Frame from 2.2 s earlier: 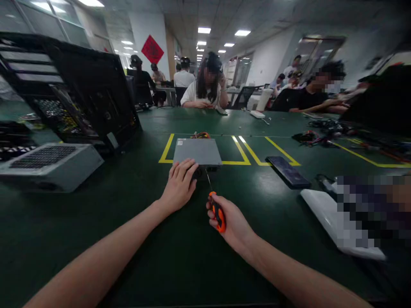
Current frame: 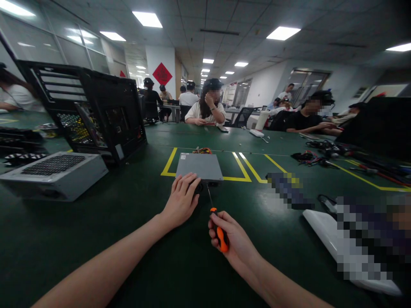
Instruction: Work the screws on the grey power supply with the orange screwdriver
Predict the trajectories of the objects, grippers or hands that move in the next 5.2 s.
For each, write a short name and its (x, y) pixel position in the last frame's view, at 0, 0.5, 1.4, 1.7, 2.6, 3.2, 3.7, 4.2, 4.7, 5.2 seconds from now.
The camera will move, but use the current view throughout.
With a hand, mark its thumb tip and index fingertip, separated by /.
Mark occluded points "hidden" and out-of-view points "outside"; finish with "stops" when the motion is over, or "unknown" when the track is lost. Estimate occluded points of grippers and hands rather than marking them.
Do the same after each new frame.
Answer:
left hand: (196, 194)/(202, 180) (196, 194)/(202, 180) (196, 195)/(201, 180) (197, 195)/(201, 180) (196, 195)/(201, 180) (196, 195)/(203, 183) (197, 195)/(203, 188) (196, 196)/(205, 187) stops

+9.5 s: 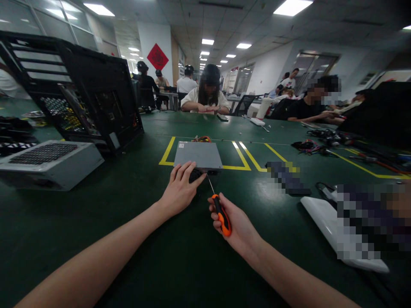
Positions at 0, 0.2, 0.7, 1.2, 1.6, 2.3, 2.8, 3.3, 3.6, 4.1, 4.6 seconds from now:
orange and black screwdriver: (220, 211) (220, 211) (219, 211) (220, 211) (219, 211) (219, 211) (218, 210) (218, 211) (217, 211) (222, 208) (228, 209)
right hand: (218, 196)/(211, 202) (218, 197)/(211, 202) (216, 197)/(210, 201) (219, 197)/(209, 202) (219, 197)/(210, 202) (218, 196)/(210, 201) (216, 196)/(211, 200) (216, 199)/(210, 202) (218, 199)/(209, 202) (220, 196)/(216, 200) (227, 194)/(222, 199)

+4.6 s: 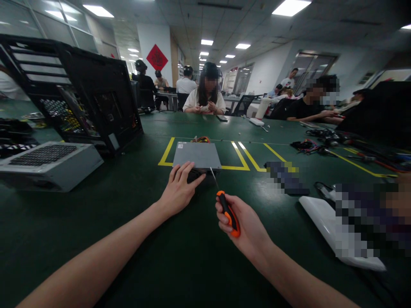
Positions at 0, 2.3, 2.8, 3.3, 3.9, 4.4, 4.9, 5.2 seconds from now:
orange and black screwdriver: (226, 209) hidden hidden hidden (228, 229) (233, 219) (227, 220) (225, 218)
left hand: (192, 186)/(205, 175) (210, 185)/(211, 174) (211, 182)/(214, 172) (203, 172)/(206, 174) (207, 177)/(212, 178) (206, 172)/(209, 161) (198, 173)/(202, 163) (195, 175)/(202, 162)

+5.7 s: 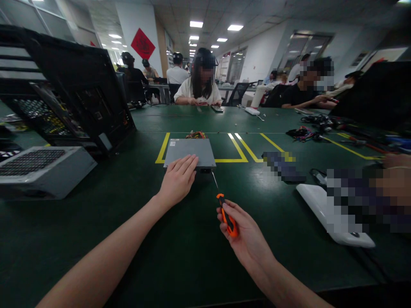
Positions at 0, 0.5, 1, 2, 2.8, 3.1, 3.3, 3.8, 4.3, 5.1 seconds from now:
orange and black screwdriver: (225, 210) (240, 195) (232, 193) (232, 196) (237, 193) (236, 195) (235, 194) (232, 196) (234, 198) (231, 204)
left hand: (195, 173)/(201, 159) (195, 174)/(200, 159) (193, 179)/(201, 168) (195, 184)/(203, 179) (189, 194)/(198, 184) (196, 189)/(203, 181) (196, 189)/(202, 181) (195, 188)/(204, 179) (197, 188)/(208, 175) (198, 188)/(207, 174)
right hand: (223, 203)/(223, 202) (237, 201)/(239, 186) (231, 206)/(223, 204) (230, 206)/(227, 205) (236, 204)/(234, 201) (235, 203)/(234, 200) (232, 205)/(231, 201) (234, 207)/(230, 204) (231, 206)/(230, 201) (227, 213)/(228, 208)

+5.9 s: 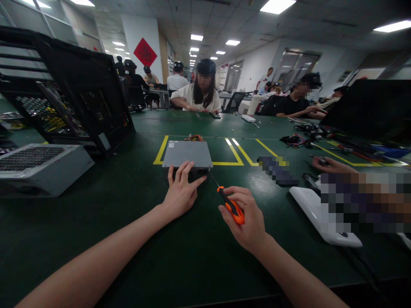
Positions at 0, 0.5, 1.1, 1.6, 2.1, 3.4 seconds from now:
orange and black screwdriver: (228, 201) (228, 197) (226, 196) (227, 193) (228, 193) (229, 196)

